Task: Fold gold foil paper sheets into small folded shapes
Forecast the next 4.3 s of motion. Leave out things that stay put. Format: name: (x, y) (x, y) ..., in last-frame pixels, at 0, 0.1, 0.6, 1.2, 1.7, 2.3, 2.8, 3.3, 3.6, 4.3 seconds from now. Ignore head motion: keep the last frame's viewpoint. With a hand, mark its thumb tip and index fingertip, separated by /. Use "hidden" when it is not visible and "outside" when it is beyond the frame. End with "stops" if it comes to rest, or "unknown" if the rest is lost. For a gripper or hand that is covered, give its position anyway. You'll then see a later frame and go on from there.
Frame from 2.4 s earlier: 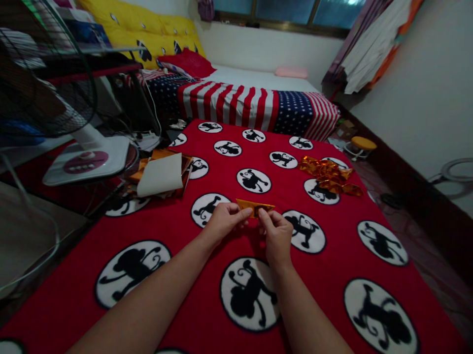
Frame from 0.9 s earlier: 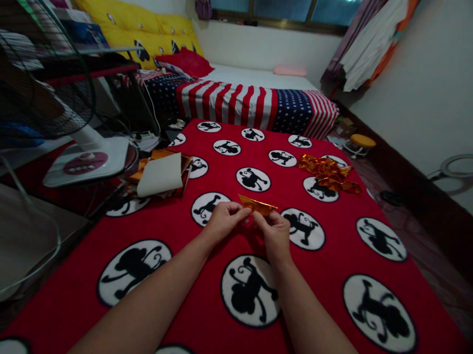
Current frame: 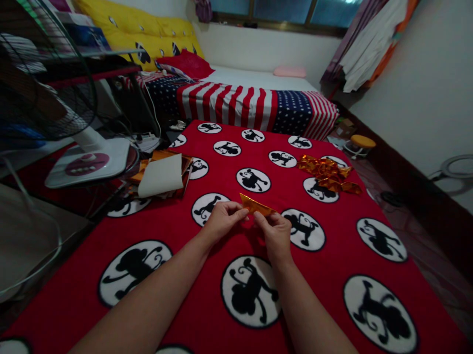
folded gold foil paper: (256, 206) (256, 205) (257, 207) (255, 209) (255, 212) (255, 208) (252, 208) (249, 208) (250, 209) (245, 205)
left hand: (252, 210)/(248, 219) (251, 210)/(247, 220) (252, 211)/(249, 217) (253, 216)/(252, 206) (251, 216)/(249, 211) (250, 209)/(251, 203) (247, 205)/(249, 199) (248, 211)/(249, 198) (248, 214)/(248, 198) (246, 206)/(242, 197)
right hand: (255, 213)/(254, 217) (254, 213)/(254, 218) (258, 212)/(258, 211) (259, 213)/(259, 215) (251, 216)/(253, 214) (260, 212)/(259, 211) (260, 213)/(256, 210) (257, 214)/(256, 208) (256, 214)/(255, 207) (248, 221)/(242, 221)

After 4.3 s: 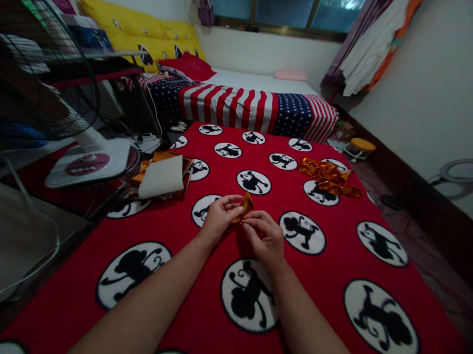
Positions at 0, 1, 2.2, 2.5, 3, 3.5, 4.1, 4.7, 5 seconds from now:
folded gold foil paper: (245, 207) (246, 235) (247, 233) (250, 227) (253, 222) (250, 216) stops
left hand: (247, 209)/(243, 199) (252, 216)/(253, 219) (252, 220)/(252, 222) (252, 219)/(252, 223) (251, 227)/(253, 225) (244, 215)/(250, 213) (243, 216)/(252, 215) (242, 215)/(248, 211) (249, 216)/(247, 215)
right hand: (248, 224)/(242, 223) (253, 220)/(253, 227) (255, 220)/(254, 227) (261, 216)/(259, 221) (264, 215)/(260, 218) (252, 219)/(254, 216) (266, 218)/(264, 218) (266, 219)/(264, 216) (262, 219)/(260, 219)

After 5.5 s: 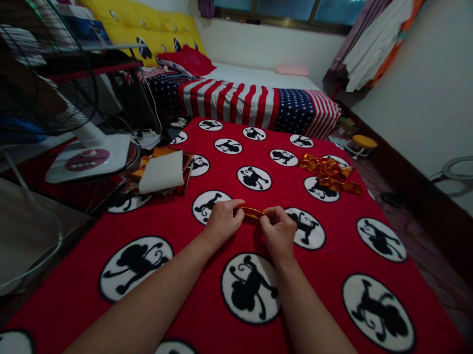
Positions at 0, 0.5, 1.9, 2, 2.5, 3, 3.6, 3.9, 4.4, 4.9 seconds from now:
left hand: (240, 209)/(246, 206) (242, 209)/(238, 213) (242, 213)/(238, 219) (243, 213)/(238, 219) (243, 214)/(239, 220) stops
right hand: (264, 216)/(262, 216) (264, 214)/(261, 215) (264, 216)/(266, 227) (266, 216)/(266, 226) (266, 218)/(267, 230) (269, 218)/(270, 230) (265, 219)/(269, 231) (265, 218)/(266, 230) stops

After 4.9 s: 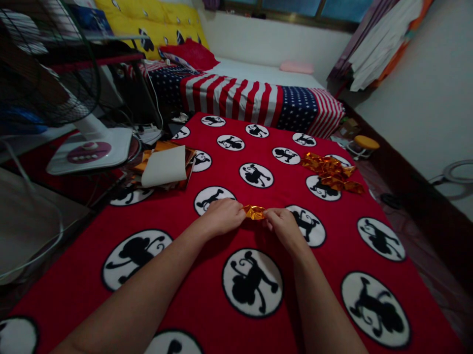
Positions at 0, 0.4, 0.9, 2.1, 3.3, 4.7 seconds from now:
folded gold foil paper: (255, 212) (253, 214) (254, 214) (254, 218) (254, 209) (253, 203)
left hand: (242, 210)/(238, 218) (242, 209)/(237, 219) (246, 210)/(238, 217) (244, 213)/(239, 220) (245, 207)/(242, 211) (248, 196)/(247, 199)

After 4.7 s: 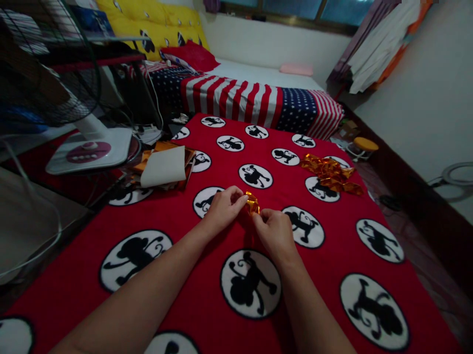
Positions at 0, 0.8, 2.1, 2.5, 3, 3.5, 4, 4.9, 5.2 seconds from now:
folded gold foil paper: (252, 204) (255, 214) stops
left hand: (247, 197)/(245, 200) (254, 202)/(243, 205) (244, 210)/(239, 214) (244, 210)/(239, 218) (244, 209)/(238, 222) (247, 214)/(241, 218) (243, 207)/(240, 214) (246, 212)/(242, 220) (244, 209)/(241, 216)
right hand: (255, 213)/(257, 228) (265, 208)/(266, 210) (263, 212)/(265, 227) (264, 213)/(267, 227) (265, 214)/(268, 225) (267, 215)/(268, 225) (260, 215)/(263, 226) (262, 215)/(266, 227) (262, 212)/(264, 226)

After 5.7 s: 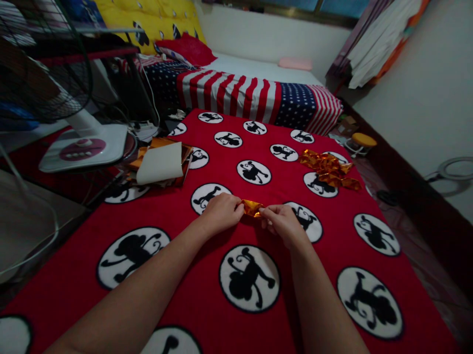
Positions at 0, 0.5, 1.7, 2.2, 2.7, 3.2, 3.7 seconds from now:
folded gold foil paper: (252, 208) (254, 208) (252, 208) (252, 206) (252, 206) (299, 198) (299, 198)
left hand: (242, 205)/(238, 212) (244, 203)/(240, 214) (243, 203)/(239, 211) (250, 204)/(247, 197) (238, 186)/(244, 194) stops
right hand: (259, 209)/(263, 222) (262, 210)/(265, 221) (260, 209)/(264, 215) (263, 199)/(267, 208) (262, 202)/(266, 206) (320, 194)/(326, 193) (310, 201)/(317, 192)

